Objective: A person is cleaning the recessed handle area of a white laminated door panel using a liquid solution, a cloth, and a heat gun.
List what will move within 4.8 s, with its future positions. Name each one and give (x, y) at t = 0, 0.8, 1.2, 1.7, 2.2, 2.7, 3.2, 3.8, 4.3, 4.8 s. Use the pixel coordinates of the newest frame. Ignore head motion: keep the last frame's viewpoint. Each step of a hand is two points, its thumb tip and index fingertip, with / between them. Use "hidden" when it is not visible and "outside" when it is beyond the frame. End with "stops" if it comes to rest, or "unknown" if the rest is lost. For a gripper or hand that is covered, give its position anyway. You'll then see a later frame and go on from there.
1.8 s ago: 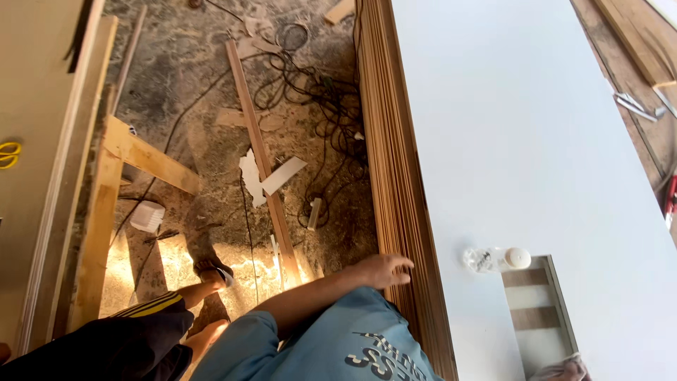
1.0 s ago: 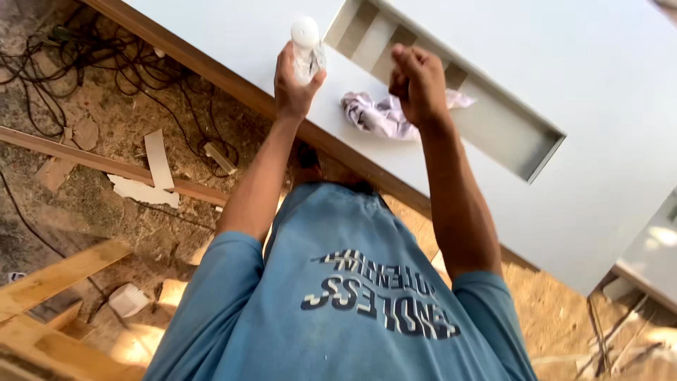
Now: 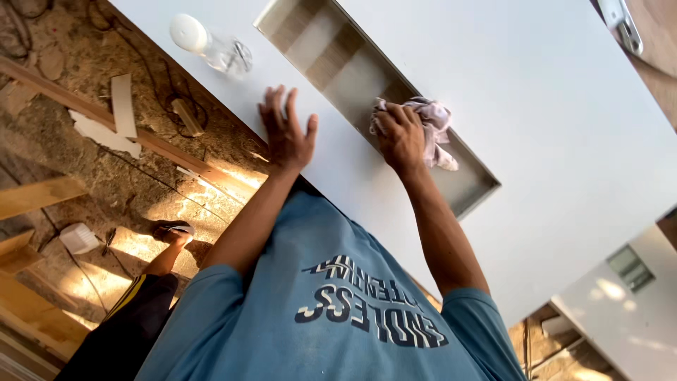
pale lilac cloth rag: (423, 127) (444, 123) (448, 124) (431, 106) (404, 73) (393, 63) (388, 66) (407, 74) (471, 191) (434, 229)
left hand: (314, 114)/(292, 88) (321, 106)/(303, 83) (320, 109)/(302, 86) (320, 108)/(302, 86) (324, 108)/(304, 84) (327, 107)/(307, 82) (323, 109)/(306, 84) (322, 109)/(304, 83) (330, 114)/(314, 84) (359, 180)/(375, 148)
right hand: (374, 128)/(375, 116) (401, 135)/(404, 131) (403, 119)/(405, 110) (370, 120)/(372, 117) (348, 101)/(347, 105) (335, 86)/(330, 87) (337, 90)/(335, 94) (350, 108)/(346, 108) (416, 185)/(417, 179) (397, 213)/(407, 205)

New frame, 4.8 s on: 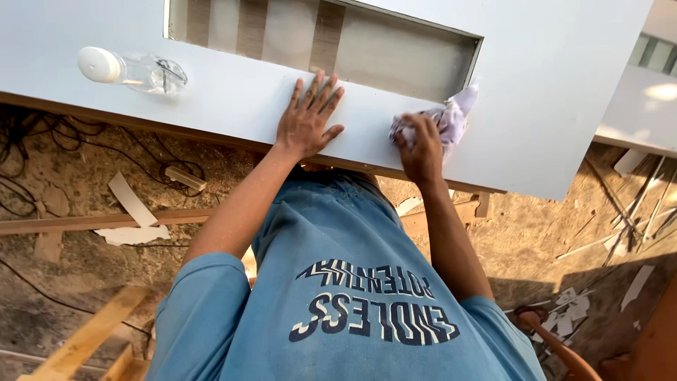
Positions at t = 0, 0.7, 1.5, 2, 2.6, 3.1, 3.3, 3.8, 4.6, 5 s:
clear plastic bottle with white cap: (133, 71) (133, 71) (133, 71) (133, 71) (133, 71) (130, 49) outside outside outside outside
pale lilac cloth rag: (442, 125) (414, 91) (396, 105) (399, 94) (385, 93) (334, 127) (223, 78) (199, 44) (197, 55) (91, 27)
left hand: (344, 125)/(341, 85) (156, 138)/(179, 134) (21, 42)/(58, 52) (12, 36)/(48, 48) (41, 56)/(62, 49) (164, 73)/(140, 26) (56, 7)/outside outside (152, 81)/(161, 55) outside
right hand: (399, 134)/(403, 119) (337, 63)/(350, 67) (332, 72)/(336, 76) (347, 38)/(346, 36) (332, 12)/(336, 17) (232, 84)/(241, 81) (105, 108)/(108, 91) (74, 67)/(70, 57) (134, 127)/(110, 108) (444, 178)/(454, 153)

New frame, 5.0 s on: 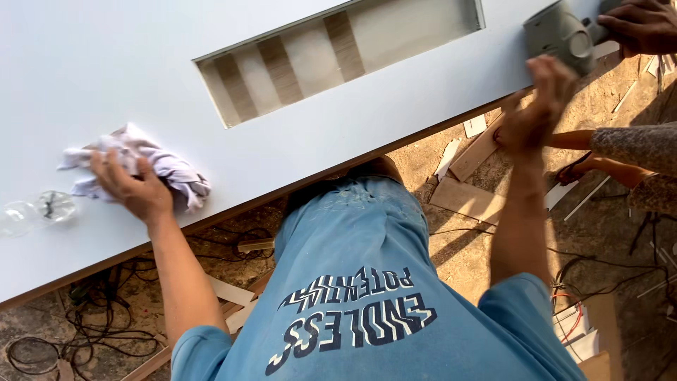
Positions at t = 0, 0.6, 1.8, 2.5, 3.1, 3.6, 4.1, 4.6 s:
pale lilac cloth rag: (143, 167) (236, 238) stops
gray cordless heat gun with teal battery: (569, 37) (563, 26) (409, 32) (220, 49) (306, 110) (418, 49) (545, 7) outside
left hand: (139, 154)/(118, 151) (389, 91)/(362, 66) (297, 110)/(277, 98) (195, 112)/(164, 105) (130, 215)/(98, 237) (314, 94)/(298, 73) (442, 38)/(438, 39) (461, 38)/(463, 20)
right hand: (526, 89)/(526, 62) (561, 46)/(554, 15) (421, 54)/(433, 54) (254, 75)/(257, 76) (332, 120)/(339, 112) (416, 88)/(431, 93) (530, 47)/(547, 55) outside

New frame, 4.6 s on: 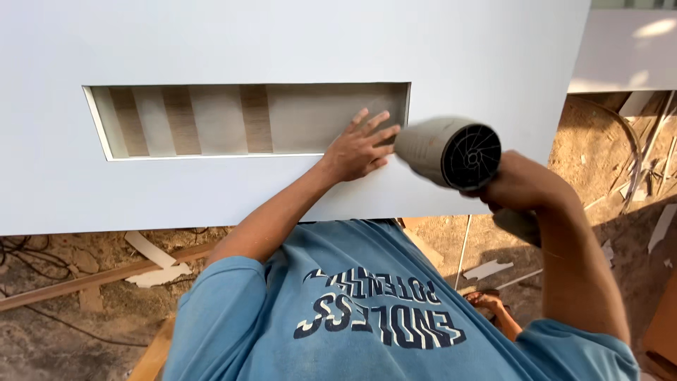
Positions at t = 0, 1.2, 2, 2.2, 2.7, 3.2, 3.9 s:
gray cordless heat gun with teal battery: (463, 164) (227, 129) (188, 189) (277, 179) (383, 184) (254, 235) (169, 211)
left hand: (387, 155)/(395, 139) (139, 157)/(130, 161) (103, 90)/(78, 54) (162, 101)/(129, 64) (315, 167)/(311, 137) (163, 176)/(117, 176) (90, 159)/(37, 140)
right hand: (476, 187)/(480, 187) (210, 161)/(229, 164) (191, 219)/(197, 213) (275, 212)/(281, 196) (360, 212)/(369, 220) (263, 267)/(273, 252) (163, 252)/(167, 252)

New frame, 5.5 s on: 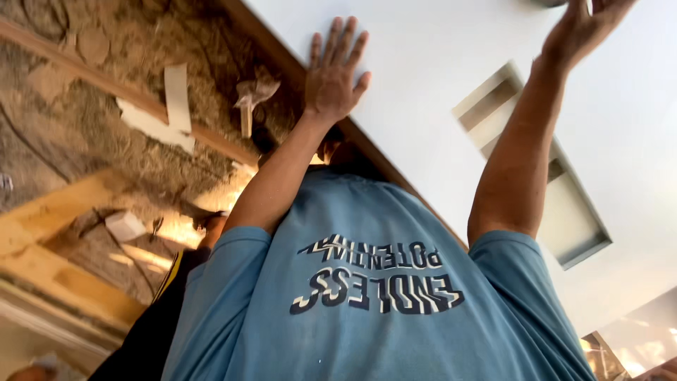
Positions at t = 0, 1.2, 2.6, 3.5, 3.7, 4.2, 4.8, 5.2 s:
left hand: (372, 74)/(368, 35) (217, 167)/(218, 164) (481, 85)/(481, 43) (535, 93)/(543, 87) (644, 93)/(659, 81) outside outside outside

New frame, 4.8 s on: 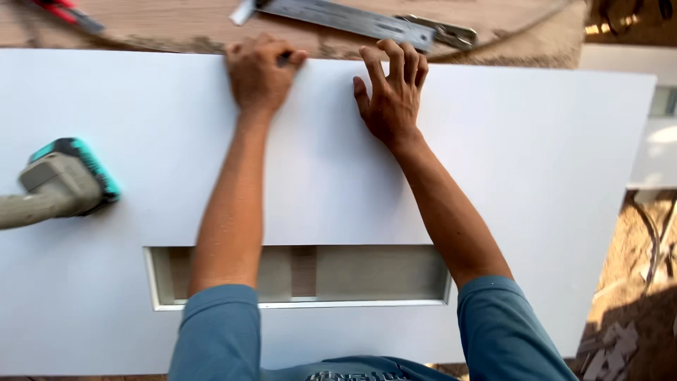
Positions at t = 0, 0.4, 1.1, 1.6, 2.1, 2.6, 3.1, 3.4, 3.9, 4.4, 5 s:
left hand: (305, 50)/(292, 53) (334, 94)/(310, 50) (176, 352)/(152, 317) (104, 316)/(70, 291) (57, 291)/(9, 272) (36, 295)/(2, 273) (51, 333)/(13, 308) (43, 349)/(10, 312) (148, 328)/(110, 305) (286, 350)/(270, 315) (169, 342)/(140, 325)
right hand: (358, 79)/(365, 55) (557, 140)/(593, 121) (393, 304)/(431, 298) (139, 351)/(142, 316) (91, 313)/(86, 265) (75, 307)/(66, 268) (250, 343)/(257, 308) (385, 342)/(418, 315) (289, 334)/(311, 307) (345, 301)/(381, 287) (324, 305)/(345, 288)

